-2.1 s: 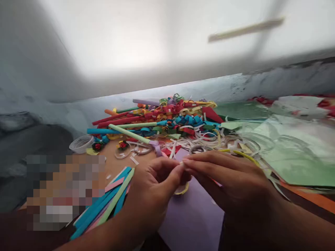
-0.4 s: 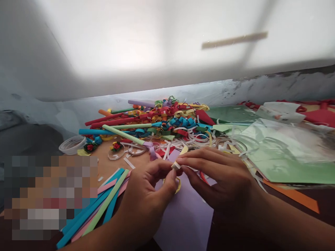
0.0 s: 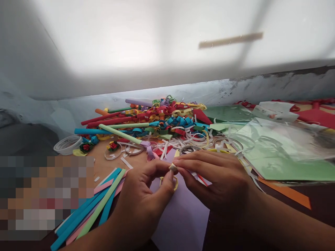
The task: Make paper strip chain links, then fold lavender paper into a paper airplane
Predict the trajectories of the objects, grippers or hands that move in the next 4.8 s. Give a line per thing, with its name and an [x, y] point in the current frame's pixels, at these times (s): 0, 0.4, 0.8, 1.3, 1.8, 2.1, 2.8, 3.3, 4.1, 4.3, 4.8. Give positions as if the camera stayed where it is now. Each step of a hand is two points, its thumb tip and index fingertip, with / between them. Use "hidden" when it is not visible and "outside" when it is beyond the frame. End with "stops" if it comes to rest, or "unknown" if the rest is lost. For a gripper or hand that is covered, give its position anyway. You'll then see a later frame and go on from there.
yellow paper strip: [175, 160] [176, 150] [180, 146] [181, 142] [181, 140] [178, 145] [184, 141] [176, 148] [164, 142] [163, 143] [165, 137]
left hand: [178, 171]/[186, 170] [177, 169]/[185, 170] [176, 166]/[183, 181] [175, 169]/[182, 184] [174, 169]/[183, 183] [178, 173]/[192, 172] [176, 176]/[195, 174] [176, 177]/[195, 173] [173, 173]/[185, 174] [174, 174]/[184, 179] [175, 174]/[190, 179]
right hand: [181, 168]/[172, 170] [177, 167]/[177, 168] [177, 169]/[176, 169] [178, 169]/[177, 173] [180, 169]/[177, 172] [178, 171]/[177, 174] [178, 173]/[179, 178] [179, 171]/[178, 173] [180, 168]/[167, 167] [180, 169]/[169, 169] [183, 167]/[174, 167]

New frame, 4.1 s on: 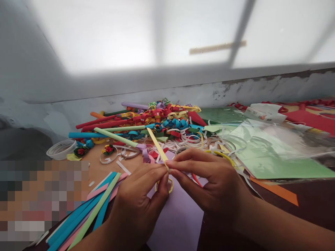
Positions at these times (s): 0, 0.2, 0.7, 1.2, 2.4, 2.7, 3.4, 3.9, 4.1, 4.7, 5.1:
yellow paper strip: [158, 146] [156, 147] [158, 141] [166, 143] [169, 143] [170, 143] [155, 133] [140, 142] [134, 150] [132, 161] [126, 169]
left hand: [167, 176]/[178, 176] [168, 177]/[178, 181] [169, 177]/[183, 182] [167, 178]/[183, 189] [172, 178]/[188, 189] [170, 178]/[187, 184] [169, 169]/[173, 170] [168, 166]/[169, 166] [167, 168]/[169, 163] [166, 164]/[173, 169] [168, 168]/[172, 165]
right hand: [173, 171]/[161, 171] [173, 172]/[162, 172] [176, 170]/[166, 170] [174, 174]/[171, 180] [173, 182]/[172, 188] [171, 179]/[172, 185] [172, 171]/[170, 164] [171, 169]/[166, 169] [173, 167]/[165, 165] [176, 168]/[171, 168] [176, 169]/[164, 171]

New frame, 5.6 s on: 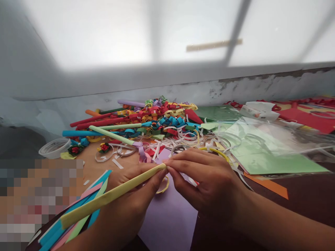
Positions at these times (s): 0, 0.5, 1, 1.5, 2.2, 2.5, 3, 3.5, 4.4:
yellow paper strip: [115, 193] [115, 194] [115, 190] [118, 174] [114, 184] [115, 184] [116, 178] [117, 179] [119, 162]
left hand: [168, 172]/[171, 166] [165, 174]/[172, 171] [167, 173]/[173, 178] [163, 165]/[168, 162] [167, 169]/[170, 164] [167, 169]/[169, 165] [166, 169]/[170, 165] [167, 169]/[170, 166] [166, 167]/[169, 170]
right hand: [170, 169]/[161, 172] [168, 171]/[162, 174] [171, 168]/[164, 173] [174, 162]/[164, 159] [170, 167]/[162, 167] [169, 168]/[161, 168] [172, 164]/[165, 168] [172, 163]/[167, 170] [179, 151]/[182, 161]

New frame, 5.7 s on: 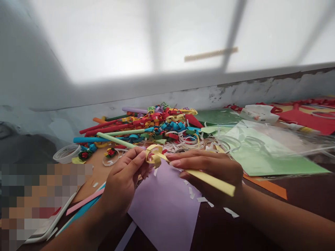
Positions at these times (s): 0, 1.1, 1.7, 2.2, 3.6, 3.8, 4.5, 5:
yellow paper strip: [196, 174] [166, 182] [172, 177] [170, 191] [149, 146] [155, 150] stops
yellow paper chain link: [153, 155] [160, 194] [172, 196] [173, 204] [156, 164] [160, 163] [154, 162] [156, 162]
thin roll of white tape: [179, 153] [179, 153] [179, 153] [179, 153] [179, 153] [185, 158] [179, 147] [178, 182]
left hand: [150, 151]/[149, 160] [166, 169]/[167, 176] [170, 182]/[170, 192] [173, 191]/[169, 204] [150, 150]/[155, 161] [155, 151]/[159, 162] [155, 152]/[156, 159] [156, 154]/[156, 158]
right hand: [181, 177]/[172, 168] [163, 190]/[158, 198] [177, 164]/[178, 185] [169, 181]/[185, 197] [184, 142]/[186, 146] [192, 160]/[193, 162] [181, 144]/[173, 140] [166, 162]/[161, 164]

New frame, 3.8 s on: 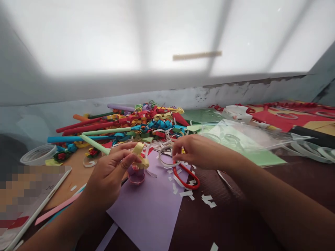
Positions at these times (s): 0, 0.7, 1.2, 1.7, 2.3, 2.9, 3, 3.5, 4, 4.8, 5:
yellow paper strip: [138, 150] [137, 148] [137, 148] [142, 149] [148, 153] [145, 153] [149, 156] [149, 157] [149, 157] [143, 156] [143, 155]
thin roll of white tape: [169, 157] [163, 146] [159, 180] [162, 177] [156, 178] [155, 179] [155, 180] [154, 186] [154, 187] [151, 184] [154, 182]
left hand: [137, 150]/[142, 162] [137, 151]/[139, 159] [138, 153]/[138, 158] [140, 156]/[143, 156] [145, 163]/[147, 163] [144, 163]/[146, 165] [145, 166]/[149, 166] [146, 165]/[149, 172] [148, 165]/[150, 166] [145, 164]/[146, 166] [144, 164]/[144, 166]
right hand: [176, 158]/[176, 160] [164, 143]/[157, 139] [148, 162]/[144, 164] [151, 154]/[156, 162] [148, 155]/[155, 161] [144, 164]/[147, 163] [144, 164]/[146, 165] [144, 163]/[145, 169] [144, 162]/[146, 171] [143, 162]/[141, 167] [142, 161]/[143, 169]

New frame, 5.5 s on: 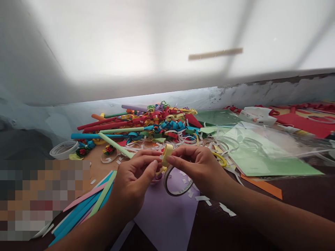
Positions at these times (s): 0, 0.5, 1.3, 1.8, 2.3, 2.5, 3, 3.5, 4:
yellow paper strip: [167, 154] [171, 148] [161, 154] [159, 156] [157, 157] [159, 161] [156, 158] [154, 150] [163, 154]
yellow paper chain link: [163, 168] [163, 169] [161, 171] [164, 169] [162, 168] [162, 173] [165, 173] [165, 160] [165, 166]
thin roll of white tape: [178, 178] [181, 178] [180, 176] [185, 178] [183, 174] [181, 174] [184, 167] [187, 159] hidden
left hand: [160, 160]/[168, 161] [161, 177]/[171, 155] [163, 161]/[162, 167] [165, 166]/[163, 176] [166, 167]/[166, 177] [167, 169]/[163, 184] [168, 168]/[167, 175] [161, 153]/[160, 165] [166, 162]/[168, 169]
right hand: [164, 160]/[166, 164] [167, 155]/[169, 161] [166, 162]/[163, 164] [167, 166]/[166, 166] [168, 167]/[169, 167] [170, 169]/[168, 170] [172, 165]/[168, 172] [186, 158]/[175, 149] [169, 159]/[169, 161]

